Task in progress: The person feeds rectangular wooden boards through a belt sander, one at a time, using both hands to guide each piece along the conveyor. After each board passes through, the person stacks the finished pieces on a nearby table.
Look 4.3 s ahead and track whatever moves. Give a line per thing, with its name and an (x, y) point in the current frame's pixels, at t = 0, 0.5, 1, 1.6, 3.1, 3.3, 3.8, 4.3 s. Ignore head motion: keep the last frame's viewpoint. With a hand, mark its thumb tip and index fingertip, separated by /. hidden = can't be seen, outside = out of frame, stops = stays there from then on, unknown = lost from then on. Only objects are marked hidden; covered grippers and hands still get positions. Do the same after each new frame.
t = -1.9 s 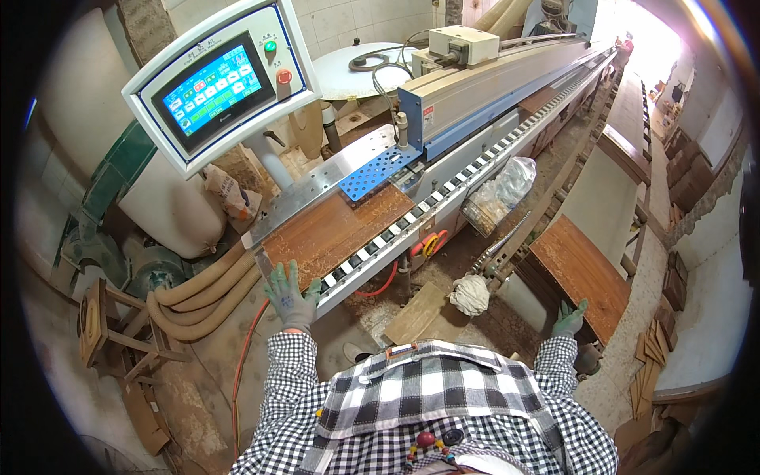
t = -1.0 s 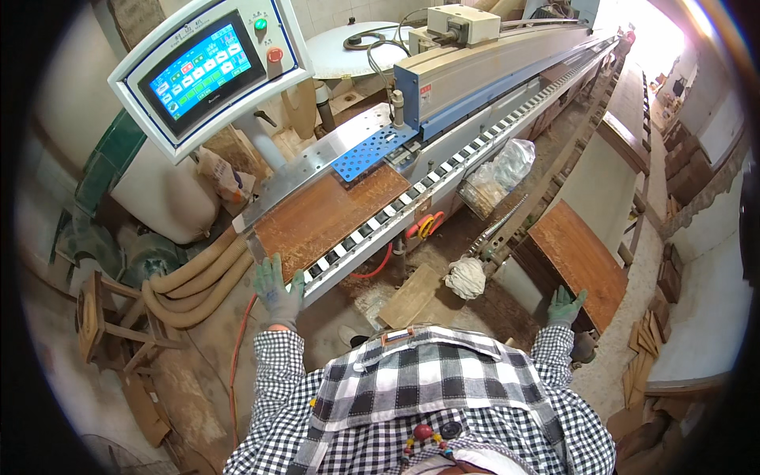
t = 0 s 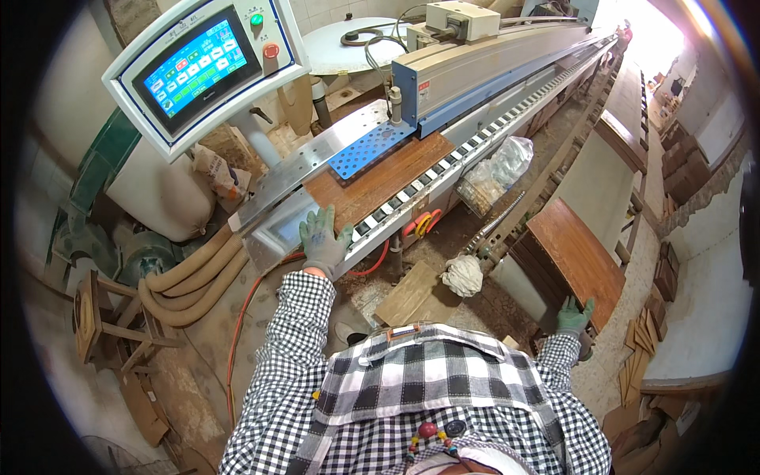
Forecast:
brown wooden board: (380, 182) (547, 75) (547, 75) (547, 75) (547, 75) (547, 75) (547, 75) hidden
brown wooden board: (577, 258) (517, 228) (356, 238) (324, 214) (324, 212) (324, 213) (324, 217) (331, 209)
left hand: (350, 227)/(328, 206) (364, 273)/(342, 238) (333, 300)/(311, 272) (311, 262)/(288, 240) (309, 261)/(286, 241) (309, 262)/(285, 241) (294, 275)/(271, 255) (298, 271)/(277, 252)
right hand: (592, 299)/(583, 296) (554, 275)/(549, 268) (410, 249)/(404, 237) (530, 231)/(535, 224) (580, 289)/(576, 292) (579, 288)/(576, 291) (584, 293)/(575, 293) (593, 302)/(576, 301)

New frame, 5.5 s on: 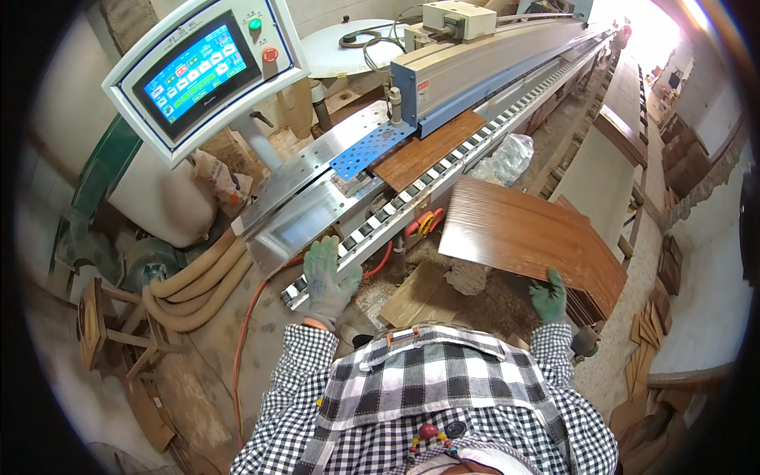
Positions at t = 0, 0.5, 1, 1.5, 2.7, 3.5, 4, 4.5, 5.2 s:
brown wooden board: (518, 233) (364, 236) (326, 214) (331, 213) (329, 217) (331, 218) (361, 195) (544, 78) (544, 78)
brown wooden board: (602, 268) (602, 268) (602, 268) (602, 268) (602, 268) (602, 268) (602, 268) (576, 259) (383, 231)
left hand: (358, 271)/(335, 238) (339, 301)/(318, 272) (313, 269)/(289, 245) (311, 266)/(288, 242) (312, 265)/(287, 242) (301, 274)/(278, 256) (328, 250)/(305, 233) (357, 231)/(333, 206) (352, 300)/(327, 267)
right hand: (552, 274)/(547, 266) (413, 249)/(402, 240) (488, 228)/(487, 222) (560, 278)/(584, 266) (576, 280)/(570, 280) (586, 289)/(573, 291) (595, 303)/(581, 301) (587, 301)/(587, 296) (439, 260)/(433, 246)

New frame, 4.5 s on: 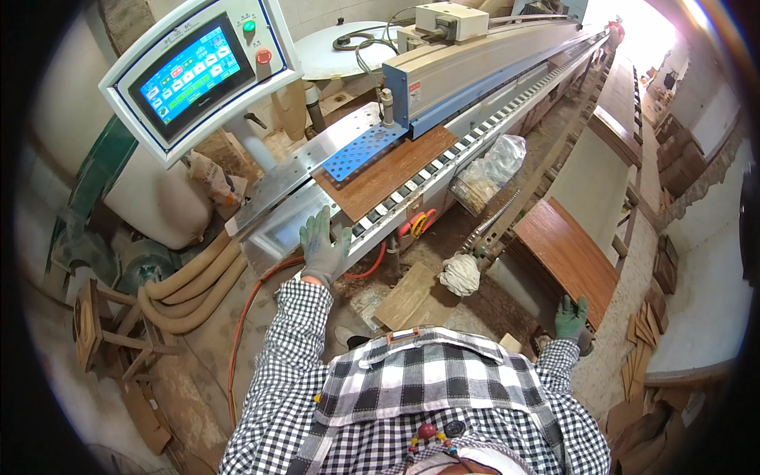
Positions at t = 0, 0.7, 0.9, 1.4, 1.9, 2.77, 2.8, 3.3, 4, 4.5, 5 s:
brown wooden board: (566, 256) (374, 232) (343, 232) (322, 216) (323, 216) (321, 217) (320, 217) (321, 217) (326, 212) (359, 189) (519, 88)
brown wooden board: hidden (569, 257) (569, 257) (569, 257) (569, 257) (569, 257) (569, 257) (569, 257) (569, 257) (569, 257) (550, 249)
left hand: (349, 232)/(326, 208) (344, 301)/(319, 268) (319, 298)/(297, 272) (303, 269)/(280, 249) (301, 268)/(277, 248) (303, 267)/(278, 248) (303, 267)/(278, 248) (302, 267)/(278, 248) (296, 273)/(276, 256) (333, 239)/(314, 223) (347, 249)/(326, 223)
right hand: (581, 300)/(581, 295) (431, 261)/(425, 247) (397, 237)/(387, 234) (502, 231)/(496, 226) (550, 276)/(575, 262) (574, 289)/(564, 291) (574, 289)/(564, 291) (574, 288)/(567, 291) (585, 302)/(570, 301) (587, 307)/(572, 307) (573, 297)/(572, 291)

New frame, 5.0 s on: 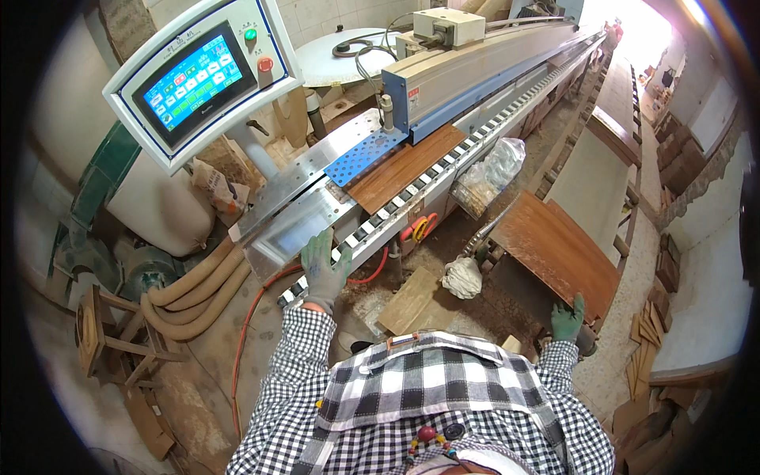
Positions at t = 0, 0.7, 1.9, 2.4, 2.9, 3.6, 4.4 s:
brown wooden board: (552, 249) (355, 242) (321, 220) (318, 219) (318, 216) (315, 222) (376, 184)
left hand: (350, 253)/(329, 228) (331, 305)/(309, 277) (305, 273)/(281, 253) (299, 273)/(279, 252) (297, 273)/(277, 251) (283, 286)/(263, 269) (346, 236)/(325, 217)
right hand: (576, 298)/(575, 292) (411, 246)/(403, 242) (549, 286)/(574, 268) (548, 285)/(535, 286) (569, 286)/(559, 288) (568, 288)/(558, 288) (580, 296)/(570, 295)

